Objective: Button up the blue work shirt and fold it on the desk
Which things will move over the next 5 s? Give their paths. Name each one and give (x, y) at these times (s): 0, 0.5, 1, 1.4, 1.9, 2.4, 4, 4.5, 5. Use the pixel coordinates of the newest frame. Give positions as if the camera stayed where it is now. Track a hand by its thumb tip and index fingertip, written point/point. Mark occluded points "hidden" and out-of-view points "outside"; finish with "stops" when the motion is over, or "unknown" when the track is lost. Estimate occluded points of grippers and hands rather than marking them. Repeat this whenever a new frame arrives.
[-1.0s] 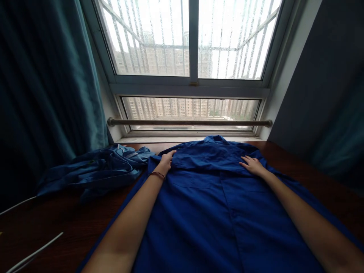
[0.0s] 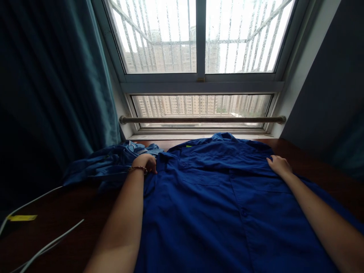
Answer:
right hand: (267, 158)/(270, 158) (267, 158)/(270, 157) (262, 153)/(260, 150) (229, 160)/(225, 150) (228, 158)/(233, 153) (232, 157)/(231, 149) (243, 153)/(249, 151) unknown

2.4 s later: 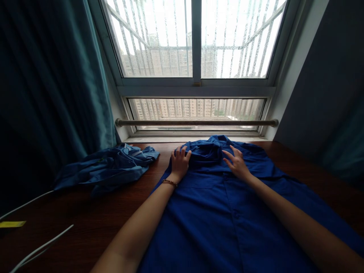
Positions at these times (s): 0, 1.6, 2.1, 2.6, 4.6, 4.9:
dark blue work shirt: (231, 202) (231, 202) (231, 202) (228, 202) (224, 195) (222, 183)
left hand: (186, 158)/(190, 152) (202, 167)/(203, 169) (201, 168)/(203, 166) (172, 158)/(172, 157) unknown
right hand: (226, 159)/(225, 152) (237, 156)/(243, 154) unknown

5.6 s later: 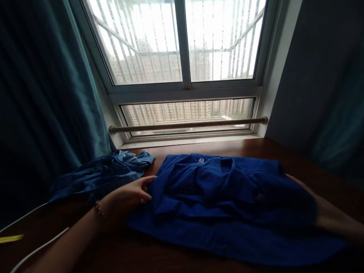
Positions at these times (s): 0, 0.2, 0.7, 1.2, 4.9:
dark blue work shirt: (225, 201) (225, 210) (224, 211) (220, 223) (289, 174)
left hand: (151, 199)/(161, 183) (157, 191)/(160, 184) unknown
right hand: (299, 219)/(290, 178) (304, 221)/(293, 177) (331, 234)/(317, 217) unknown

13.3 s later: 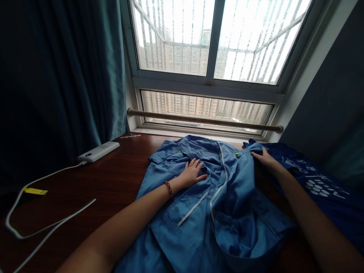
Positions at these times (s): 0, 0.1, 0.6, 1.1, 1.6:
light blue work shirt: (202, 199) (203, 199) (203, 206) (201, 201) (199, 196)
left hand: (208, 177)/(206, 163) (207, 179)/(206, 166) (197, 195)/(206, 183) unknown

